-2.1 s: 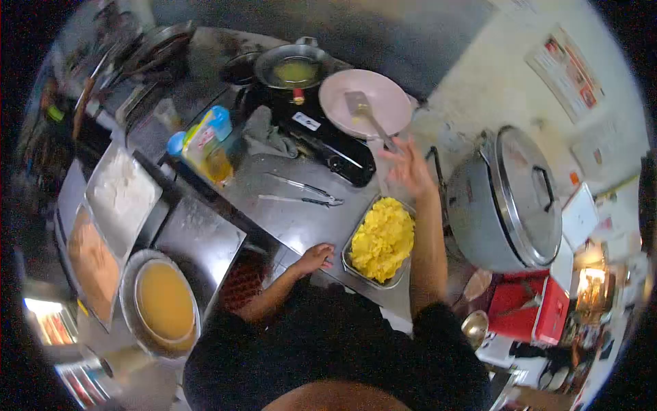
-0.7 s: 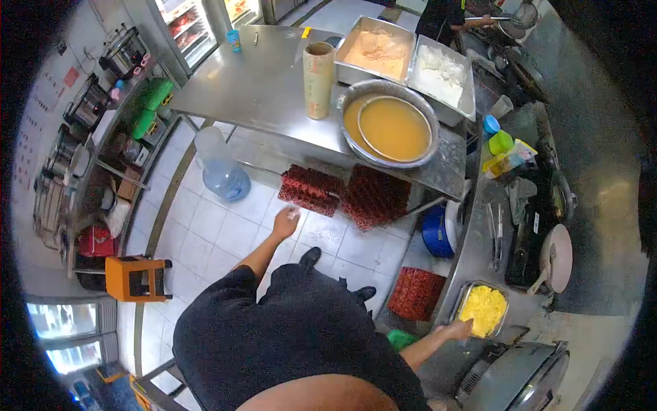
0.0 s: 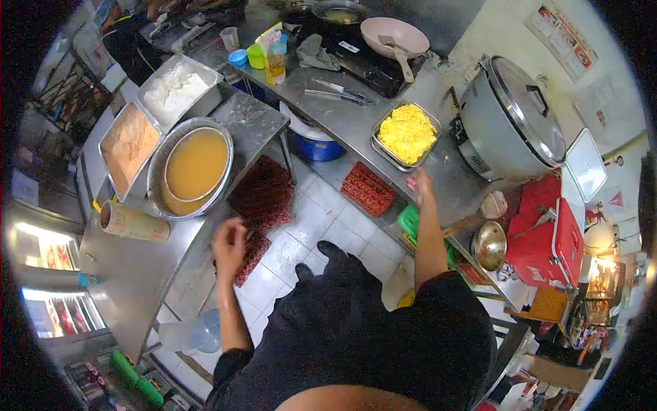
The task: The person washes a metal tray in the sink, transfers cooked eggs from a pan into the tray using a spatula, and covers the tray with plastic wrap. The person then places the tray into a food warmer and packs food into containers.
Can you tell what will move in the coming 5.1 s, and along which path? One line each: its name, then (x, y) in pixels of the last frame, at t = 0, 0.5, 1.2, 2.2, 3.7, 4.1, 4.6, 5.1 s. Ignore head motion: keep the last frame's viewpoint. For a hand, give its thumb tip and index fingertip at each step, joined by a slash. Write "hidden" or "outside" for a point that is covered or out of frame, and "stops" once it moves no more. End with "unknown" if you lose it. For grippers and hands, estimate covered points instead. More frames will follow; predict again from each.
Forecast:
metal tray of scrambled eggs: (407, 135) (407, 153) (341, 213) (136, 289) (130, 273) stops
roll of plastic wrap: (135, 223) (135, 223) (135, 223) (123, 229) (154, 282) (158, 281) (156, 295) (159, 299)
left hand: (241, 229)/(239, 223) (334, 195)/(334, 195) (321, 224)/(307, 221) (135, 318)/(140, 319) (126, 292)/(131, 291) (122, 298)/(125, 297) (110, 309)/(113, 307) (83, 328)/(80, 324)
right hand: (421, 168)/(418, 169) (414, 184)/(418, 180) (375, 241)/(378, 224) (105, 248)/(92, 230) (129, 277)/(122, 263) (135, 275)/(134, 269) (134, 290)/(135, 281) (96, 303)/(93, 294)

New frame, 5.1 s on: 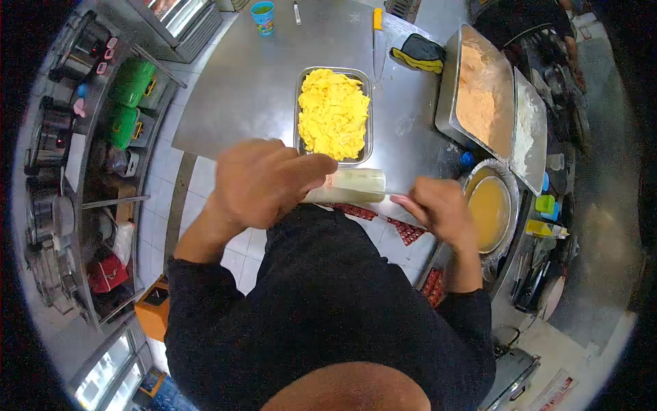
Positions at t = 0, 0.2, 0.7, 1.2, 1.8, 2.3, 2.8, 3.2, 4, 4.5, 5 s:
metal tray of scrambled eggs: (334, 115) (334, 115) (334, 115) (334, 115) outside (300, 109) stops
roll of plastic wrap: (339, 186) (339, 186) (339, 186) (339, 186) (339, 186) (339, 186) (324, 59) (326, 108) (325, 167) (327, 168) (342, 192)
left hand: (310, 165)/(316, 150) (325, 9)/outside (307, 58)/(307, 57) (292, 89)/(293, 95) outside (266, 119)/(268, 123) (272, 53)/(271, 59) (270, 77)/(263, 76) (329, 124)/(329, 108) (373, 154)/(375, 154) (387, 148)/(383, 139)
right hand: (395, 200)/(419, 197) (410, 103)/(432, 107) (366, 69)/(369, 75) (379, 112)/(375, 116) outside (339, 124)/(340, 123) (366, 58)/(370, 66) (387, 107)/(390, 107) (381, 156)/(376, 162) (376, 162)/(371, 166) (372, 202)/(374, 199)

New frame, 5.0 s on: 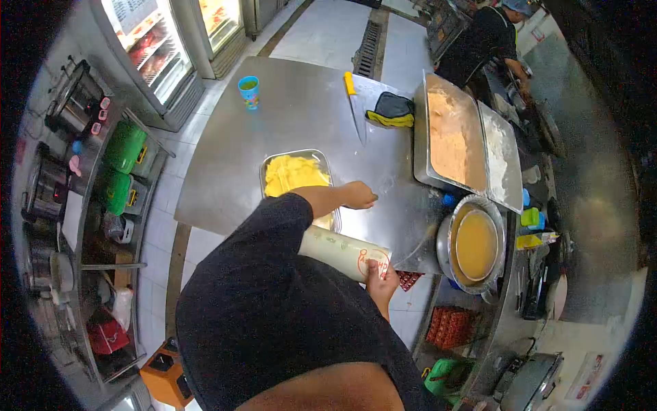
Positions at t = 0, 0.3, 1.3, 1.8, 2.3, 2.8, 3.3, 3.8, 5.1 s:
metal tray of scrambled eggs: (298, 179) (298, 179) (298, 179) (299, 198) (292, 217) (260, 367) outside outside hidden
roll of plastic wrap: (341, 254) (327, 247) (430, 248) (428, 230) (431, 223) hidden hidden hidden hidden
left hand: (375, 208)/(370, 200) (356, 197)/(361, 189) (291, 219)/(285, 203) (294, 143)/(292, 150) (252, 209)/(250, 198) (233, 391)/(238, 385) outside outside outside
right hand: (371, 260)/(372, 256) (372, 260)/(372, 256) (438, 247)/(448, 264) (425, 230)/(442, 230) (332, 219)/(338, 201) (269, 302)/(269, 293) (192, 404)/(190, 393) outside outside

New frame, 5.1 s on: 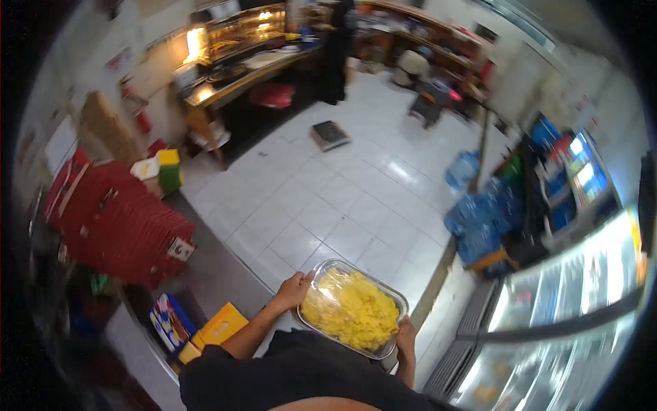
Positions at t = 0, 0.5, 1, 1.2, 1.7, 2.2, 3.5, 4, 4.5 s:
metal tray of scrambled eggs: (352, 308) (356, 187) (332, 110) (323, 95) (284, 66) (267, 32) hidden hidden outside
left hand: (311, 276)/(304, 286) (312, 184)/(311, 200) (300, 98)/(299, 112) (294, 87)/(294, 99) (259, 65)/(262, 74) (248, 32)/(250, 37) unknown
right hand: (405, 319)/(399, 318) (396, 171)/(393, 182) (369, 112)/(364, 119) (354, 95)/(351, 102) (304, 59)/(304, 64) (291, 29)/(287, 34) unknown

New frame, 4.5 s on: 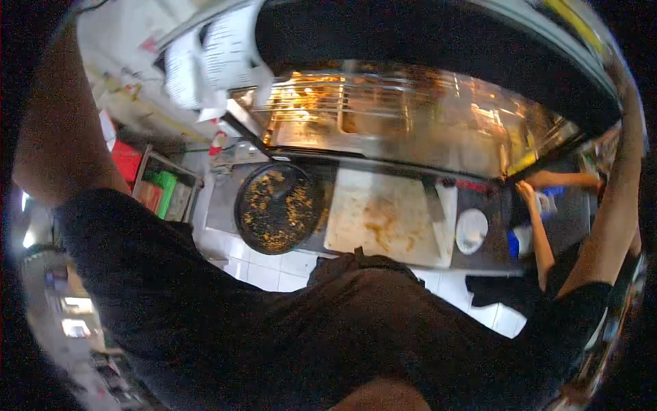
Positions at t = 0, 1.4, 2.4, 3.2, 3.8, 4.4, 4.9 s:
metal tray of scrambled eggs: (580, 26) (561, 16) (550, 2) stops

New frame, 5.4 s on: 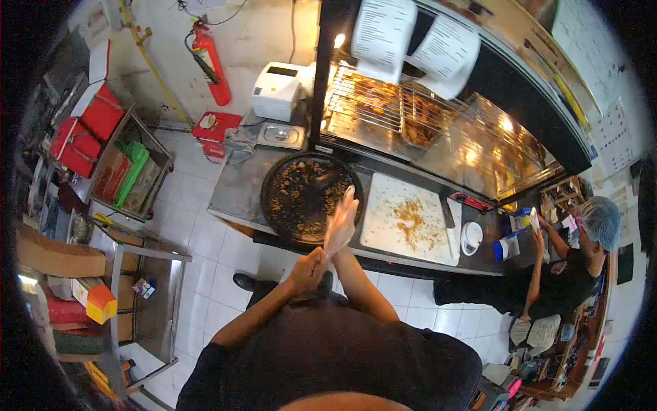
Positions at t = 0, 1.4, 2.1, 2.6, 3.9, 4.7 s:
red cooler lid with white underside: (64, 138) (64, 138) (63, 131) (56, 112) hidden (51, 135)
red cooler lid with white underside: (100, 62) (100, 62) (100, 62) (100, 62) (100, 62) (82, 80)
paper-wrapped rice ball: hidden hidden hidden hidden (47, 153) (85, 175)
left hand: (326, 266)/(322, 270) (54, 154)/(56, 154) (60, 156)/(59, 159) (48, 121)/(49, 119) (43, 157)/(47, 153) (78, 179)/(87, 172)
right hand: (356, 203)/(351, 189) (134, 146)/(137, 143) (79, 124)/(79, 123) (62, 117)/(59, 106) (72, 95)/(75, 85) (88, 76)/(91, 68)

